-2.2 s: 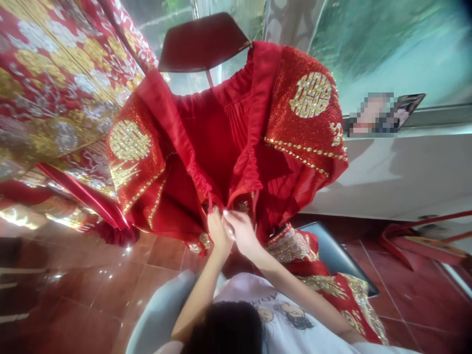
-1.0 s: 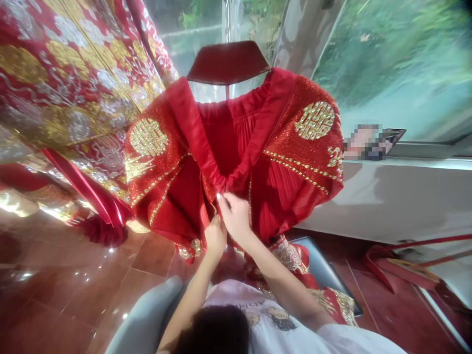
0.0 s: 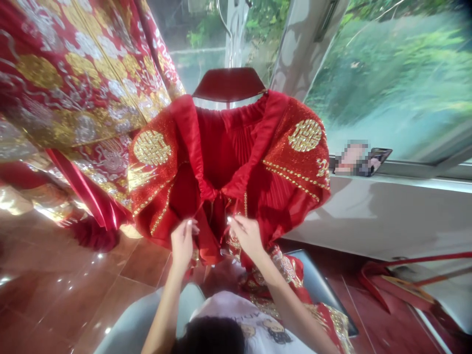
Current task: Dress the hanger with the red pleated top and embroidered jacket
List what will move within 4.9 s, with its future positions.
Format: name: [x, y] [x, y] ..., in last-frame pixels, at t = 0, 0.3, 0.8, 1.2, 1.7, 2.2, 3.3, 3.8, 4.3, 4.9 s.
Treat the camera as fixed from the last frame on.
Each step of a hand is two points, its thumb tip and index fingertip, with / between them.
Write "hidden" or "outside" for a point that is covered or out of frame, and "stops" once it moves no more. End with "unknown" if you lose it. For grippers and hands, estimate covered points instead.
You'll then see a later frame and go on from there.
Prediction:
red pleated top with drawstring: [229, 185] [226, 185] [231, 185] [232, 187] [229, 184] [229, 181] [228, 188] [227, 189] [226, 191] [230, 195]
left hand: [192, 220]/[198, 224] [213, 227]/[219, 236] [214, 240]/[217, 239] [217, 222]/[216, 224] [221, 215]/[215, 206] [212, 225]/[207, 222] [163, 202]/[167, 204] [223, 187]/[213, 181] [219, 180]/[221, 180] [187, 165]/[182, 166]
right hand: [230, 218]/[236, 233] [229, 230]/[231, 245] [216, 231]/[212, 239] [214, 237]/[212, 245] [219, 235]/[221, 249] [217, 231]/[218, 244] [267, 199]/[261, 198] [237, 184]/[238, 182] [241, 174]/[240, 171] [275, 158]/[277, 152]

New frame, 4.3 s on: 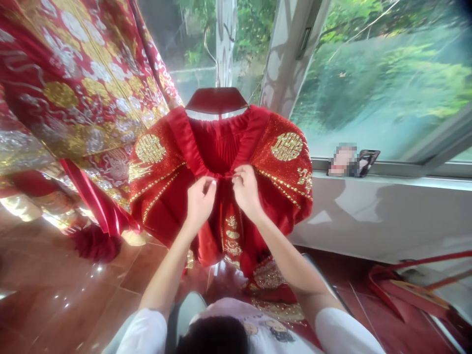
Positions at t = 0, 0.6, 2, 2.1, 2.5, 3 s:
left hand: [216, 182]/[217, 182] [186, 168]/[182, 170] [202, 166]/[204, 170] [199, 166]/[201, 169] [210, 158]/[203, 156] [205, 160]/[200, 160]
right hand: [235, 177]/[235, 174] [263, 161]/[265, 155] [245, 162]/[245, 125] [248, 161]/[244, 128] [245, 149]/[243, 137] [240, 143]/[246, 135]

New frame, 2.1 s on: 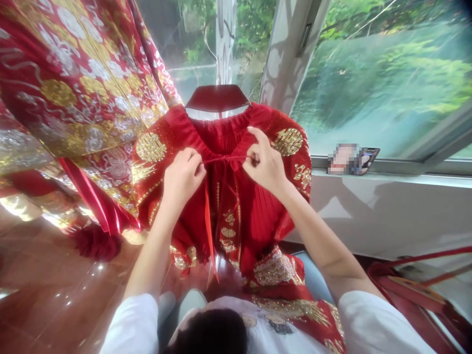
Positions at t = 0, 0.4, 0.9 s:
left hand: [199, 164]/[200, 167] [210, 156]/[203, 154] [204, 158]/[200, 158]
right hand: [248, 158]/[244, 126] [245, 147]/[243, 134] [240, 141]/[246, 132]

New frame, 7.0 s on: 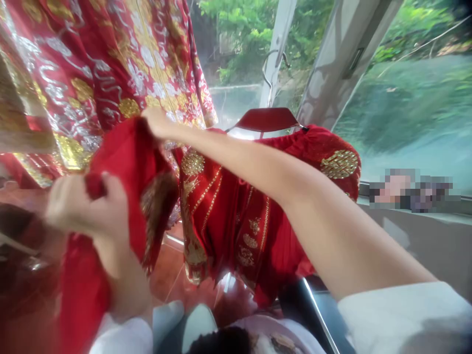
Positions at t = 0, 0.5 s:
red jacket with gold phoenix embroidery: [114, 216] [194, 185]
left hand: [115, 168]/[114, 178] [214, 190]/[216, 176]
right hand: [154, 113]/[159, 132] [229, 112]/[213, 120]

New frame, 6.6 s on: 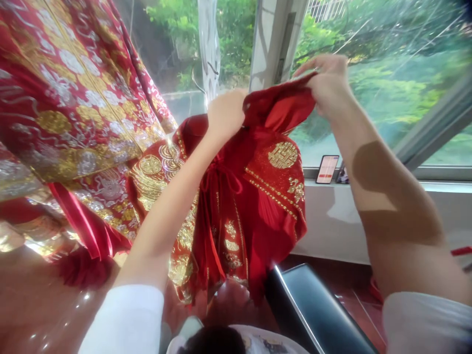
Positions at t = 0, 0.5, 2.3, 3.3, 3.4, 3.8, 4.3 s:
red jacket with gold phoenix embroidery: [177, 172] [177, 170] [220, 199] stops
left hand: [241, 109]/[244, 105] [239, 104]/[243, 105] [185, 123]/[169, 136] [188, 129]/[182, 136] [187, 126]/[181, 135] [182, 123]/[167, 137] [182, 145]/[169, 135]
right hand: [285, 100]/[284, 95] [315, 103]/[316, 108] [225, 124]/[229, 131] unknown

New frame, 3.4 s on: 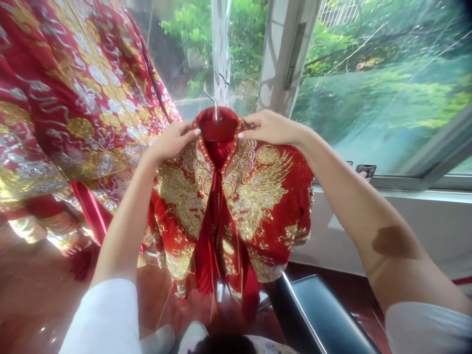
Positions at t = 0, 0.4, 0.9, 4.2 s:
red jacket with gold phoenix embroidery: [227, 202] [227, 203] [226, 204] [222, 182]
left hand: [199, 130]/[192, 139] [195, 128]/[179, 141] [193, 149]/[181, 139] [210, 268]/[208, 275]

